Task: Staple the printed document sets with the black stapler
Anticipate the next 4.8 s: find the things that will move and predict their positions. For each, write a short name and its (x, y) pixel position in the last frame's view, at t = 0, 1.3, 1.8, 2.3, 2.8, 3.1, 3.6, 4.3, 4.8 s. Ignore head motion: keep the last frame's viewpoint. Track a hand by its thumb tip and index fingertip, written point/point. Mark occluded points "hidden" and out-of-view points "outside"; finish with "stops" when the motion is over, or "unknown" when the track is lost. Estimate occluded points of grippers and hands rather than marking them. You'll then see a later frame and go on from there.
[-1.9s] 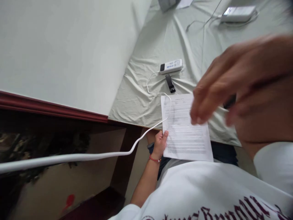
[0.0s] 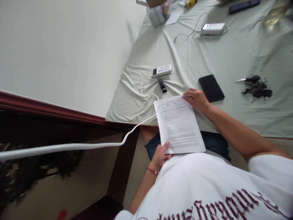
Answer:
stack of printed white sheets: (179, 125) (182, 115) (180, 116) (176, 120) (178, 116) (178, 115) (179, 117) (179, 115) (182, 114)
left hand: (171, 141)/(172, 142) (163, 138)/(163, 141) (162, 137)/(161, 140) (167, 142)/(164, 142) (162, 138)/(165, 141) (164, 139)/(165, 141) (166, 140)/(166, 140) (162, 138)/(164, 142) (161, 137)/(162, 140)
right hand: (184, 96)/(183, 98) (191, 89)/(193, 90) (190, 91)/(191, 91) (182, 100)/(184, 97) (188, 97)/(189, 98) (189, 97)/(190, 97) (186, 100)/(185, 99) (188, 95)/(189, 97) (192, 91)/(192, 90)

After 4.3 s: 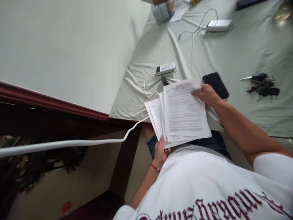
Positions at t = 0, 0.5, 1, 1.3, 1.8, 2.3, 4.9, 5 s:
stack of printed white sheets: (181, 113) (185, 111) (186, 110) (183, 116) (184, 114) (182, 117) (199, 88) (194, 87)
left hand: (165, 135)/(166, 139) (163, 134)/(164, 138) (165, 135)/(167, 140) (164, 135)/(169, 140) (167, 136)/(169, 139) (163, 134)/(171, 138) (178, 105)/(181, 102) (177, 107)/(180, 102)
right hand: (192, 93)/(193, 95) (196, 89)/(195, 88) (194, 91)/(195, 88) (188, 99)/(189, 98) (189, 95)/(191, 96) (185, 99)/(186, 97) (199, 91)/(197, 86) (200, 94)/(197, 86)

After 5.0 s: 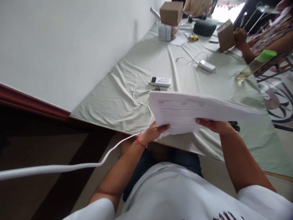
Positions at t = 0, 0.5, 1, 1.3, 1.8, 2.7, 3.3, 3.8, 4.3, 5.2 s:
stack of printed white sheets: (190, 112) (182, 126) (178, 133) (179, 136) (177, 144) (179, 145) (179, 146) (179, 146) (181, 132) (176, 129)
black stapler: (157, 89) (157, 89) (157, 89) (157, 89) (157, 89) (157, 89) (157, 89) (157, 89) (157, 89) (159, 97)
left hand: (171, 128)/(173, 122) (166, 123)/(170, 121) (167, 130)/(169, 129) (168, 133)/(171, 131) (171, 138)/(172, 138) (164, 120)/(164, 126) (163, 121)/(164, 126) (163, 121)/(163, 126) (164, 124)/(165, 128) (159, 119)/(159, 125)
right hand: (195, 121)/(192, 112) (190, 124)/(187, 121) (189, 115)/(192, 106) (178, 100)/(175, 101) (174, 111)/(173, 111) (166, 112)/(165, 114) (167, 111)/(167, 115) (166, 111)/(168, 117) (164, 106)/(163, 110) (154, 95)/(154, 89)

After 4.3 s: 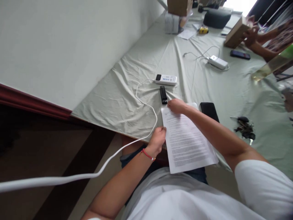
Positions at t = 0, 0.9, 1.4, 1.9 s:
stack of printed white sheets: (187, 137) (182, 134) (181, 139) (181, 141)
black stapler: (163, 95) (164, 96) (166, 99) (167, 100)
left hand: (168, 128)/(170, 132) (163, 122)/(164, 128) (165, 125)/(165, 131) (166, 125)/(163, 132)
right hand: (169, 107)/(168, 110) (159, 94)/(159, 88) (162, 98)/(162, 92) (164, 101)/(163, 94)

